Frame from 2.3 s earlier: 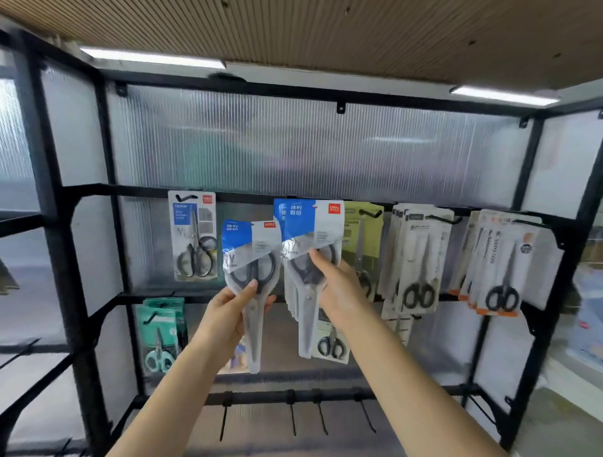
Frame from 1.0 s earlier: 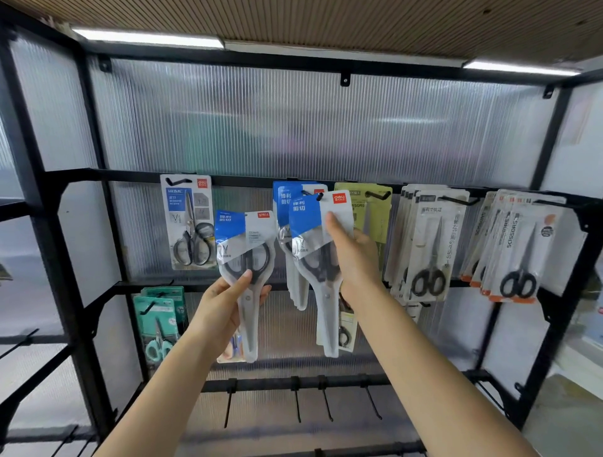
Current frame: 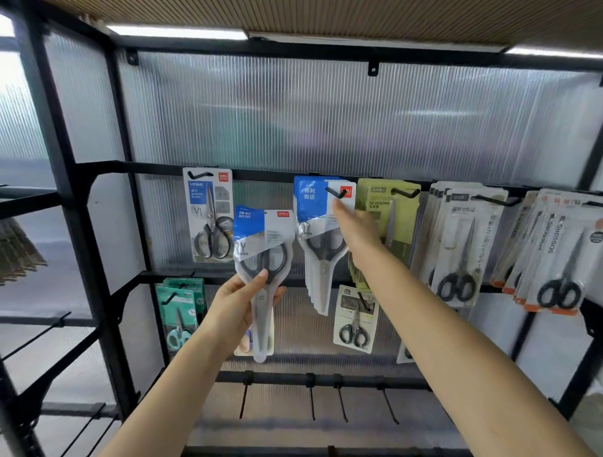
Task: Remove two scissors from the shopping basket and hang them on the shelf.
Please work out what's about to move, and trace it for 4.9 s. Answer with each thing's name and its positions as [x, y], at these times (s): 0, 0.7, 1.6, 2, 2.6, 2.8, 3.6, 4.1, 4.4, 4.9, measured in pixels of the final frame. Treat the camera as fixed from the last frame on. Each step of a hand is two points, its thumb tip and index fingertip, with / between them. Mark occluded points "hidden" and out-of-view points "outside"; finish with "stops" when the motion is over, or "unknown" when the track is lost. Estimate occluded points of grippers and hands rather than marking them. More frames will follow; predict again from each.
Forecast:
grey scissors in blue-white pack: [323, 237] [304, 217] [304, 217] [304, 217] [304, 217] hidden hidden hidden hidden hidden
grey scissors in blue-white pack: [263, 268] [309, 256] [338, 253] [342, 248] [338, 252] [329, 246] [321, 239] stops
left hand: [267, 273]/[276, 268] [312, 272]/[322, 266] [330, 271]/[339, 279] [332, 265]/[342, 273] [330, 271]/[339, 278] [322, 262]/[327, 273] [344, 300]/[330, 321] outside outside outside
right hand: [336, 198]/[334, 221] [351, 192]/[342, 202] [350, 184]/[342, 186] [357, 177]/[347, 178] [347, 185]/[340, 184] [343, 183]/[338, 184] [387, 260]/[389, 246] outside unknown

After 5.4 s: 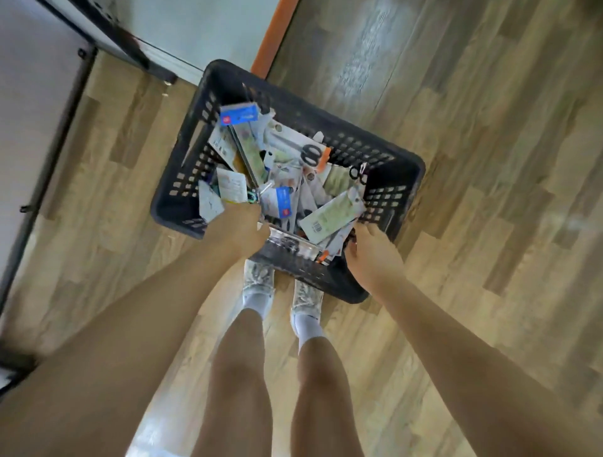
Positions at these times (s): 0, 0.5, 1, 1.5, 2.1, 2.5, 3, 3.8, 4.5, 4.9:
black scissors in white-orange pack: [316, 188] [316, 188] [307, 185] [307, 186] [294, 156] hidden hidden hidden hidden hidden
black scissors in white-orange pack: [290, 188] [290, 188] [286, 185] [282, 186] [210, 184] hidden hidden hidden hidden hidden
left hand: [264, 220]/[252, 223] [283, 159]/[280, 162] [286, 175]/[272, 179] [276, 164]/[276, 166] [176, 98]/[189, 120] unknown
right hand: [351, 239]/[354, 226] [307, 201]/[309, 198] [294, 190]/[295, 195] [305, 179]/[302, 187] [311, 115]/[300, 137] unknown

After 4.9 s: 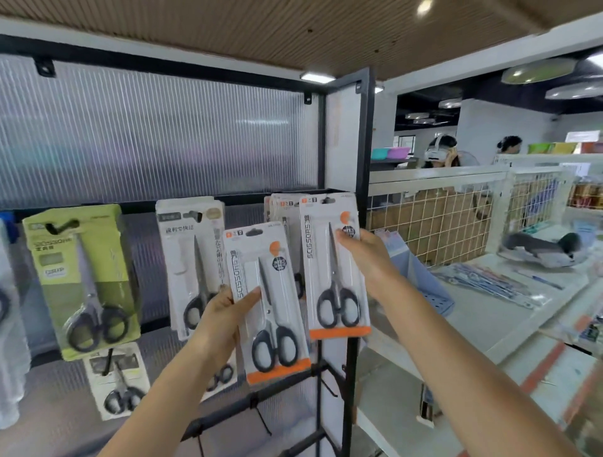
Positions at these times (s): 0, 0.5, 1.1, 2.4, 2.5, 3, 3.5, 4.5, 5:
black scissors in white-orange pack: [334, 266] [326, 262] [308, 247] [289, 249] [289, 249] hidden hidden hidden hidden
black scissors in white-orange pack: [266, 302] [270, 293] [268, 288] [327, 263] [325, 263] [305, 252] [310, 249] hidden hidden
left hand: [259, 290]/[265, 281] [264, 284]/[272, 280] [260, 279]/[268, 272] [311, 292]/[308, 299] [308, 291]/[307, 298] [287, 277]/[285, 287] [287, 299]/[283, 300] outside outside
right hand: [335, 228]/[332, 227] [327, 232]/[325, 230] [314, 229]/[325, 230] [335, 197]/[335, 204] [331, 198]/[333, 203] [321, 207]/[323, 200] [347, 251]/[349, 240] outside outside

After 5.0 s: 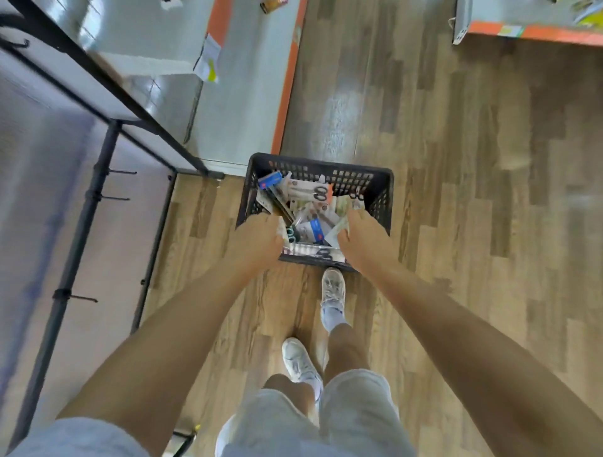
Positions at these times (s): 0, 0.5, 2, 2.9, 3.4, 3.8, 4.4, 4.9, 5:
scissors in lime-green pack: [280, 203] [280, 203] [295, 194] [311, 194] [314, 196] [318, 191] outside hidden hidden
scissors in lime-green pack: hidden hidden [291, 204] [294, 200] [287, 209] [282, 205] [87, 29] outside hidden
left hand: [277, 228]/[271, 224] [279, 243]/[279, 243] [278, 206]/[280, 209] [289, 199]/[291, 199] [282, 205]/[284, 206] [272, 202]/[276, 203] [57, 12]/[85, 37] outside unknown
right hand: [345, 225]/[349, 216] [337, 236]/[337, 232] [300, 208]/[298, 205] [319, 196]/[312, 198] [323, 196]/[315, 197] [328, 190]/[319, 190] outside unknown

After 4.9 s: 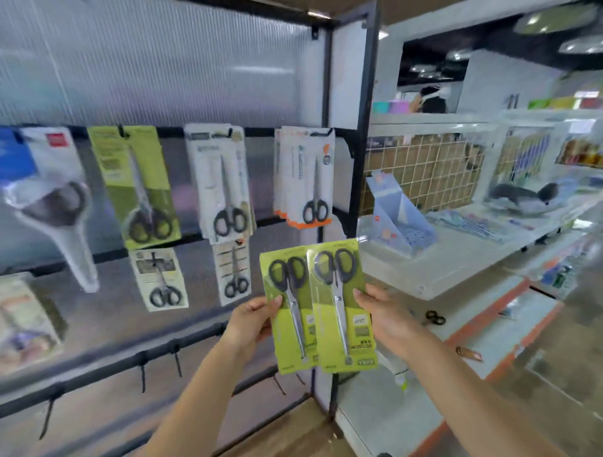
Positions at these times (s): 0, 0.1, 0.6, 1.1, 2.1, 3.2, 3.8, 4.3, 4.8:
scissors in lime-green pack: [342, 305] [315, 305] [189, 325] [173, 298] [112, 192] [102, 172] stops
scissors in lime-green pack: [291, 309] [264, 310] [98, 344] [115, 309] [88, 271] [73, 297] [83, 251] [95, 240] [123, 238]
left hand: [283, 302]/[285, 309] [255, 302]/[255, 309] [86, 308]/[88, 324] [110, 299]/[115, 297] [82, 251]/[89, 249] [71, 280]/[76, 290] [39, 253]/[27, 257] [98, 245]/[112, 238] [122, 248]/[134, 238]
right hand: [344, 289]/[344, 284] [310, 284]/[316, 277] [171, 300]/[180, 303] [158, 261]/[166, 240] [147, 124]/[153, 128] [145, 127]/[152, 127] [99, 236]/[111, 228] [137, 260]/[137, 254] [113, 165]/[117, 159]

